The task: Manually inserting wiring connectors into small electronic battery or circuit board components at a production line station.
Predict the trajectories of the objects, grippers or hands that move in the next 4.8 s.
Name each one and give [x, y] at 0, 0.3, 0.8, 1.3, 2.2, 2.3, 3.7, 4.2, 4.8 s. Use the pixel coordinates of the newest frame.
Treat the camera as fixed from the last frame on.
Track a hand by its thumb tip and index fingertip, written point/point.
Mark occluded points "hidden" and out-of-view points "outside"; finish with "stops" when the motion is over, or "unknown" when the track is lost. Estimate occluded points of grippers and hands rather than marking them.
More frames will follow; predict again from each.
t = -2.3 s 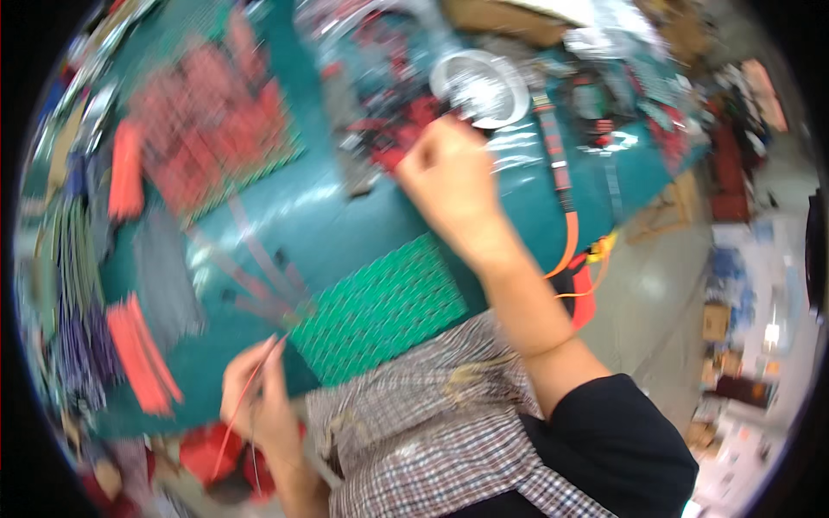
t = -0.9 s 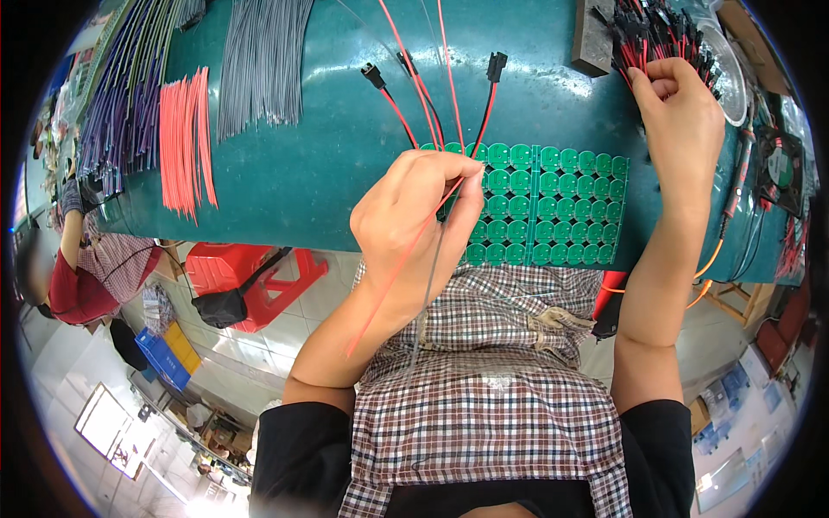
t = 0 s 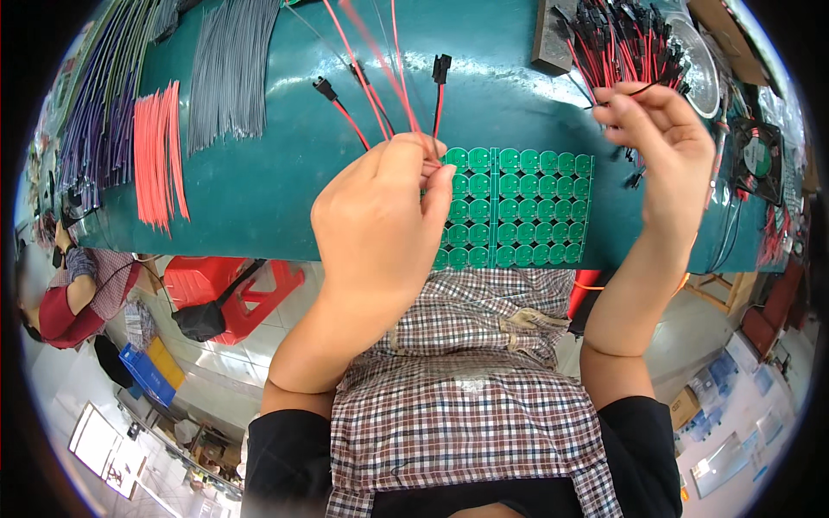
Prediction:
red wire: [382, 62] [473, 73] [485, 81] stops
red-black lead with black connector: [637, 91] [599, 108] [504, 151] [507, 148] [506, 132] [506, 133] [460, 110] stops
red wire: hidden hidden hidden [162, 168] [216, 119] [213, 120] [313, 237] [329, 156] [329, 156]
gray wire: hidden hidden hidden hidden [222, 101] [222, 101] [320, 231] [335, 152] [332, 147]
left hand: [438, 170]/[429, 157] [433, 169]/[428, 149] [186, 146]/[179, 149] [157, 165]/[156, 175] [224, 85]/[221, 90] [221, 86]/[217, 89] [407, 194]/[412, 180] [447, 173]/[439, 164] [448, 174]/[442, 168]
right hand: [621, 96]/[615, 84] [565, 121]/[571, 112] [477, 161]/[487, 159] [479, 156]/[487, 152] [476, 156]/[486, 146] [475, 157]/[485, 146] [562, 110]/[568, 101] [620, 92]/[624, 92] [622, 98]/[626, 96]

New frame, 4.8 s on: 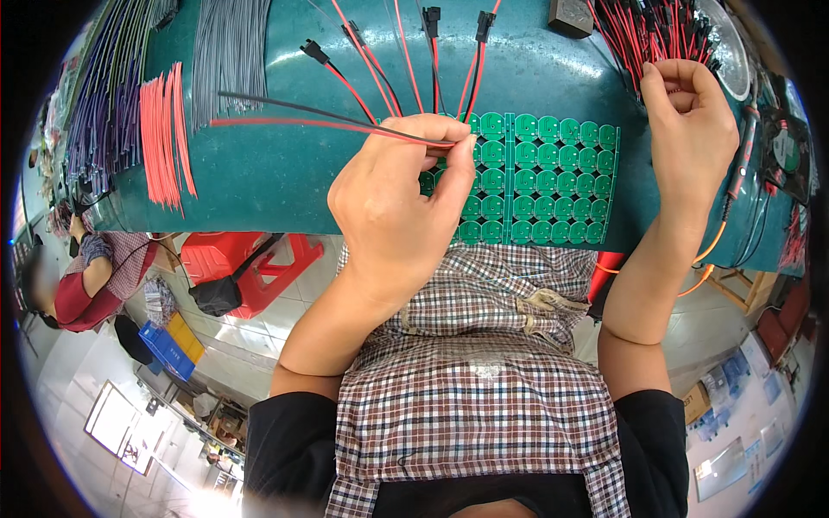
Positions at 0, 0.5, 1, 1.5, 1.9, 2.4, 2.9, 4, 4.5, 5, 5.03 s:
red wire: [334, 124] [329, 119] [342, 106] [345, 106] [394, 74] [422, 33] [486, 49] [488, 38] stops
gray wire: [337, 115] [333, 116] [439, 54] [502, 47] stops
red-black lead with black connector: hidden hidden hidden hidden hidden [699, 77] [608, 118] [538, 122] [498, 87] [485, 83] [492, 81]
red wire: hidden hidden hidden hidden hidden hidden hidden [166, 158] [227, 77] stops
left hand: [463, 143]/[456, 135] [459, 136]/[446, 126] [463, 137]/[447, 120] [461, 132]/[449, 109] [458, 129]/[451, 109] [468, 136]/[452, 115] [449, 135]/[436, 113] [162, 153]/[162, 158] [222, 78]/[218, 92] [228, 65]/[222, 78] [228, 64]/[223, 77]
right hand: [651, 71]/[655, 70] [651, 72]/[653, 70] [649, 73]/[653, 71] [647, 70]/[655, 71] [650, 68]/[658, 71] [689, 79]/[688, 66] [564, 118]/[576, 109] [513, 131]/[521, 108] [481, 133]/[520, 93] [476, 137]/[498, 131] [477, 138]/[501, 131]

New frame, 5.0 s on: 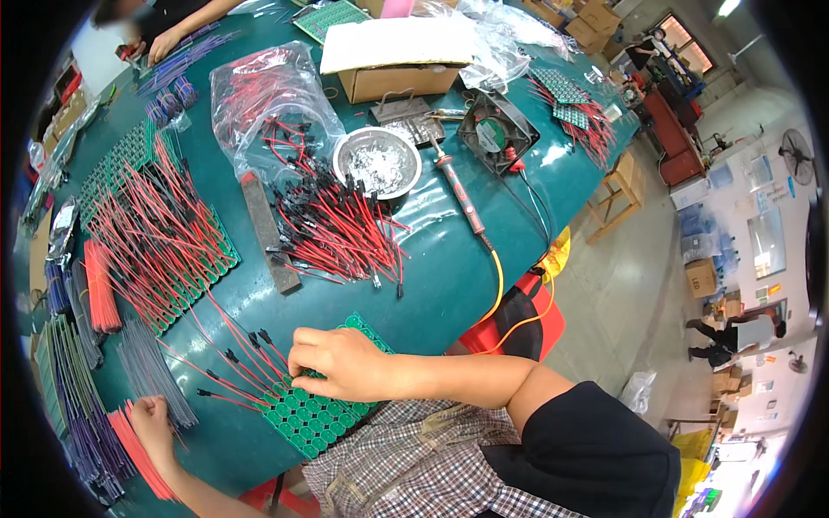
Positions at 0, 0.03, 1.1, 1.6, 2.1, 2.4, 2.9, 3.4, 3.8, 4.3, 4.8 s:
red wire: [158, 401] [158, 398] hidden [235, 489] [299, 469] [298, 449] [286, 437] [281, 425] [275, 396] [261, 332] [263, 335]
gray wire: hidden hidden hidden [234, 491] [302, 473] [298, 456] [290, 441] [285, 439] [280, 414] [268, 330] [273, 332]
red-black lead with black connector: hidden hidden hidden hidden [357, 217] [347, 258] [345, 257] [346, 256] [352, 254] [362, 265] [332, 332]
left hand: [156, 393]/[158, 403] [156, 392]/[158, 402] [231, 441]/[222, 438] [254, 448]/[242, 441] [304, 403]/[298, 399] [306, 389]/[299, 388] [305, 384]/[299, 382] [308, 386]/[300, 386] [308, 380]/[300, 379] [308, 378]/[298, 378] [292, 381]/[283, 381]
right hand: [301, 381]/[306, 371] [301, 382]/[306, 371] [330, 241]/[345, 227] [333, 240]/[340, 236] [354, 221]/[355, 211] [339, 268]/[343, 261] [345, 263]/[346, 256] [345, 264]/[347, 256] [347, 262]/[348, 256] [354, 282]/[354, 274] [330, 349]/[327, 341]

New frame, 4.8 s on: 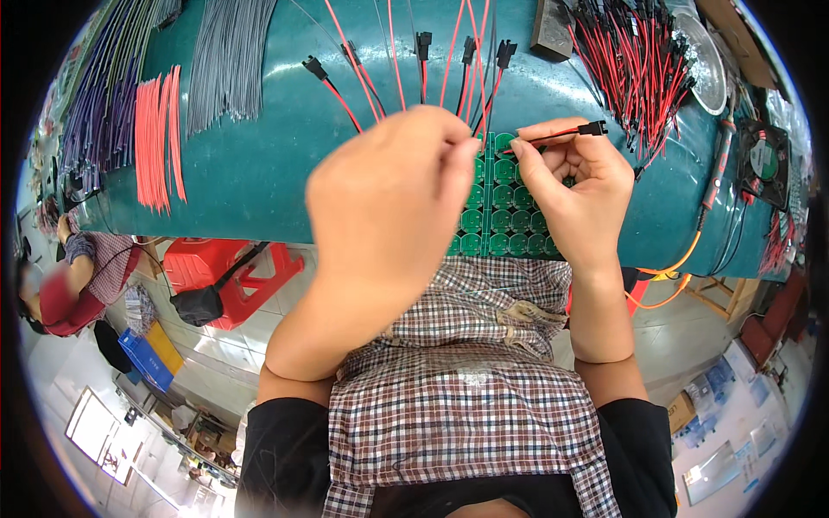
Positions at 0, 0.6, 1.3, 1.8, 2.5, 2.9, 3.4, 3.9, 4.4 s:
red-black lead with black connector: [551, 137] [552, 149] [547, 153] [527, 103] [501, 94] stops
red wire: hidden hidden [155, 141] [226, 75] [207, 152] [284, 209] [372, 196] [376, 198] [401, 211]
gray wire: hidden hidden hidden hidden [214, 156] [296, 213] [398, 223] [401, 222] [393, 239]
red-black lead with black connector: hidden hidden hidden hidden hidden [617, 74] [630, 106] [623, 109] [621, 109]
left hand: [454, 145]/[442, 136] [164, 142]/[158, 147] [153, 138]/[148, 145] [234, 59]/[226, 72] [268, 147]/[267, 133] [370, 173]/[363, 155] [483, 164]/[483, 155] [483, 161]/[481, 152] [482, 167]/[483, 160]
right hand: [518, 149]/[526, 139] [521, 150]/[529, 146] [524, 152]/[536, 150] [512, 143]/[534, 132] [597, 88]/[603, 84] [611, 73]/[614, 76] [611, 115]/[614, 110] stops

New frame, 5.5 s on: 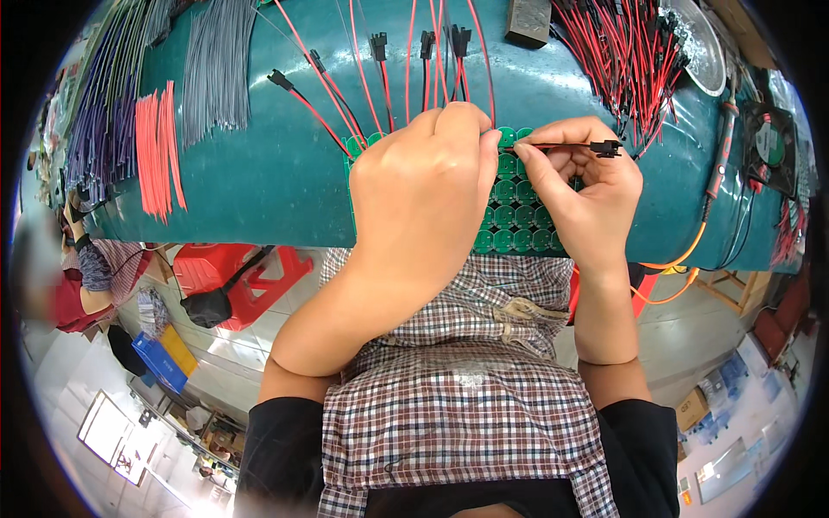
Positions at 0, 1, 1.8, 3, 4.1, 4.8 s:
gray wire: [468, 58] [483, 65] hidden hidden hidden hidden
red-black lead with black connector: [563, 145] [547, 124] [535, 98] [520, 97] stops
red wire: hidden [160, 149] [174, 142] [241, 65] [200, 131] [219, 173]
left hand: [486, 144]/[469, 140] [159, 152]/[155, 158] [176, 143]/[167, 154] [246, 80]/[235, 91] [200, 111]/[198, 117] [285, 173]/[277, 177]
right hand: [524, 151]/[539, 143] [525, 139]/[534, 127] [518, 139]/[532, 136] [589, 95]/[603, 104] [611, 48]/[618, 57] [627, 47]/[625, 60]

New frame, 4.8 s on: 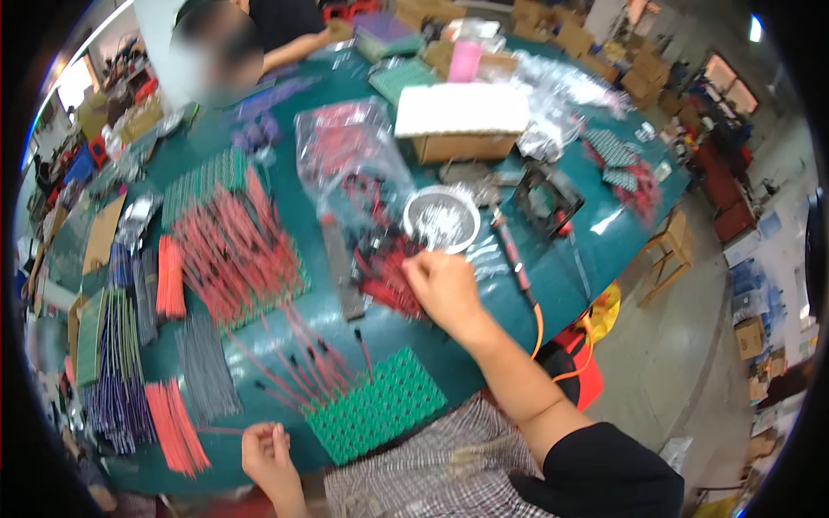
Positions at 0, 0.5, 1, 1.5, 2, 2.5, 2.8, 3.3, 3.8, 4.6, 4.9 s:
red wire: [233, 431] [252, 450] [324, 403] [318, 396] [320, 398] [327, 412] [330, 412] [326, 360] [333, 318] stops
gray wire: hidden [259, 460] [351, 436] [352, 416] [347, 432] [349, 430] [352, 432] [350, 343] [348, 321] hidden hidden
red-black lead with black connector: hidden hidden hidden hidden hidden hidden hidden hidden [430, 256] [417, 283] [421, 289]
left hand: [275, 427]/[271, 430] [300, 425]/[290, 419] [375, 380]/[370, 377] [375, 376]/[369, 371] [374, 376]/[370, 371] [373, 377]/[368, 374] [373, 376]/[368, 373] [379, 374]/[367, 373] [377, 370]/[365, 372] [202, 404]/[198, 410] [168, 424]/[164, 430]
right hand: [408, 263]/[415, 269] [412, 254]/[423, 249] [412, 251]/[423, 250] [414, 251]/[423, 253] [414, 252]/[421, 259] unknown

